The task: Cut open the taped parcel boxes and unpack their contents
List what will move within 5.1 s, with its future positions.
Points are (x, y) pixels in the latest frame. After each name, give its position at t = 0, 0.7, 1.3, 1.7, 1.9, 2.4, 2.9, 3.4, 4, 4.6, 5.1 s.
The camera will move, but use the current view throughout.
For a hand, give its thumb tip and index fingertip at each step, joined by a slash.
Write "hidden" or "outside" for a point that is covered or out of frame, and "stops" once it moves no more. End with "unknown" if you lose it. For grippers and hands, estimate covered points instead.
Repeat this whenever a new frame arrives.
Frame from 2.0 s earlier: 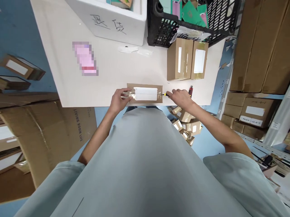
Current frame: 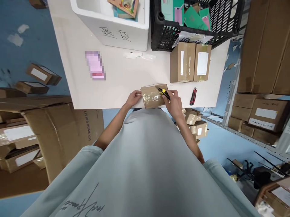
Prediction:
small taped cardboard box: (153, 96) (153, 96) (154, 97) (154, 96) (155, 98) (154, 98) (158, 96) (154, 94) (154, 94) (149, 96) (140, 96)
yellow and black utility knife: (165, 93) (151, 106) (148, 105) (146, 107) (147, 110) (150, 117) (171, 103) (169, 100) (168, 103) (176, 101) (161, 95)
left hand: (144, 93)/(141, 93) (147, 91)/(144, 89) (147, 92)/(145, 89) (146, 92)/(145, 90) (147, 95)/(145, 92) (144, 92)/(144, 90) (158, 98)/(160, 91) (165, 99)/(166, 93) (164, 98)/(166, 93) (150, 102)/(151, 96) (132, 102)/(127, 97)
right hand: (164, 94)/(163, 90) (149, 109)/(152, 99) (145, 107)/(149, 98) (146, 111)/(150, 102) (146, 115)/(150, 106) (150, 121)/(152, 111) (170, 105)/(172, 97) (169, 102)/(170, 93) (168, 105)/(171, 97) (173, 102)/(172, 103) (159, 92)/(158, 96)

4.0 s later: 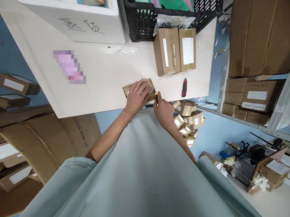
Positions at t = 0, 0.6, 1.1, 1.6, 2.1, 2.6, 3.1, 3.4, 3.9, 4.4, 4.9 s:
small taped cardboard box: (140, 91) (134, 94) (125, 95) (143, 91) (142, 92) (141, 91) (142, 92) (142, 92) (146, 92) (146, 93) (133, 94)
yellow and black utility knife: (156, 98) (165, 95) (149, 91) (165, 90) (138, 92) (136, 92) (135, 92) (145, 90) (166, 90) (169, 90) (155, 94)
left hand: (152, 94)/(153, 89) (136, 100)/(137, 93) (116, 103)/(110, 98) (130, 95)/(126, 89) (129, 97)/(129, 91) (130, 97)/(129, 90) (129, 97)/(128, 91) (129, 96)/(128, 90) (131, 96)/(130, 91) (133, 96)/(130, 92) (112, 97)/(110, 94)
right hand: (157, 101)/(159, 92) (162, 97)/(162, 98) (146, 88)/(146, 92) (163, 91)/(163, 92) (138, 95)/(140, 90) (136, 94)/(139, 90) (139, 92)/(138, 91) (151, 91)/(148, 90) (169, 92)/(169, 91) (170, 92)/(170, 90) (154, 92)/(152, 93)

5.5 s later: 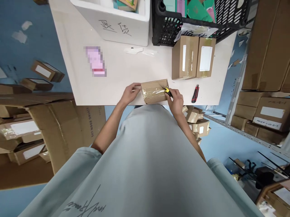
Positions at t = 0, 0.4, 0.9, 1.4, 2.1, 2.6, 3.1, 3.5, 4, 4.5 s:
yellow and black utility knife: (169, 92) (168, 93) (148, 102) (147, 101) (145, 106) (158, 111) (174, 101) (171, 96) (170, 94) (173, 106)
left hand: (141, 87)/(142, 85) (148, 87)/(147, 84) (149, 88)/(147, 85) (148, 88)/(147, 85) (146, 91)/(147, 87) (145, 89)/(145, 85) (167, 99)/(168, 94) (166, 96)/(167, 91) (166, 95)/(168, 90) (164, 95)/(167, 87)
right hand: (168, 93)/(167, 88) (167, 94)/(168, 89) (148, 104)/(151, 96) (147, 103)/(152, 95) (147, 112)/(150, 101) (157, 113)/(160, 104) (173, 103)/(173, 97) (170, 98)/(170, 90) (169, 97)/(171, 88) (173, 110)/(174, 102)

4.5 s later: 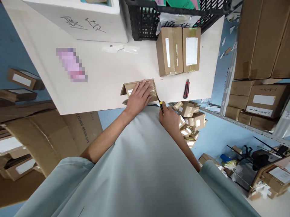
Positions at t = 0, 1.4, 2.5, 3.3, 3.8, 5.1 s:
small taped cardboard box: (140, 92) (147, 95) (140, 91) (137, 90) (138, 91) (137, 94)
yellow and black utility knife: (161, 107) (177, 89) (174, 93) stops
left hand: (151, 95)/(154, 87) (134, 97)/(130, 85) (130, 91)/(131, 92) (117, 86)/(118, 89) (128, 96)/(118, 88) (131, 105)/(133, 97)
right hand: (162, 110)/(163, 102) (168, 93)/(172, 88) (153, 91)/(152, 79) (159, 88)/(158, 83) (155, 89)/(157, 78) (151, 95)/(151, 91)

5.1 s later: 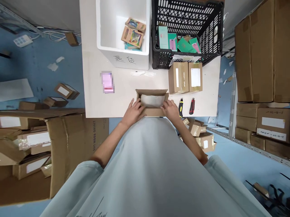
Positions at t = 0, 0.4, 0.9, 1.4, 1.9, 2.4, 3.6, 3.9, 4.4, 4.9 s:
white translucent wrapping sheet: (152, 101) (152, 101) (160, 100) (161, 106) (163, 104) (173, 93) (193, 75) stops
left hand: (144, 114)/(146, 107) (141, 110)/(140, 102) (156, 104)/(159, 105) (159, 109)/(160, 109) (163, 104)/(159, 103) (165, 98)/(170, 95) (151, 103)/(152, 103) (156, 102)/(154, 101) (150, 101)/(152, 100) (146, 98)/(140, 97)
right hand: (161, 107)/(161, 104) (163, 111)/(163, 104) (163, 110)/(163, 101) (163, 108)/(159, 105) (164, 110)/(162, 102) (174, 93)/(171, 88) (161, 109)/(160, 103) (159, 108)/(160, 102) (159, 108)/(161, 102) (158, 97)/(159, 98)

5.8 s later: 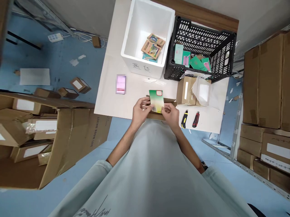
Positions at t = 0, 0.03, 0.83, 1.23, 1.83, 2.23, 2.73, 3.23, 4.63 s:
green and yellow card pack: (157, 101) (158, 101) (156, 102) (154, 101) (157, 101) (158, 102) (159, 108) (159, 105) (164, 102)
left hand: (153, 105)/(149, 99) (152, 104)/(147, 98) (155, 106)/(152, 105) (156, 107)/(153, 101) (155, 107)/(149, 104) (154, 108)/(149, 103) (149, 106)/(146, 108) (150, 108)/(151, 105) (160, 109)/(161, 105)
right hand: (161, 107)/(161, 106) (162, 107)/(162, 106) (157, 109)/(159, 105) (159, 108)/(157, 106) (164, 107)/(163, 105) (164, 106)/(164, 102) (167, 108)/(164, 109) (168, 108)/(165, 105) (161, 105)/(163, 103)

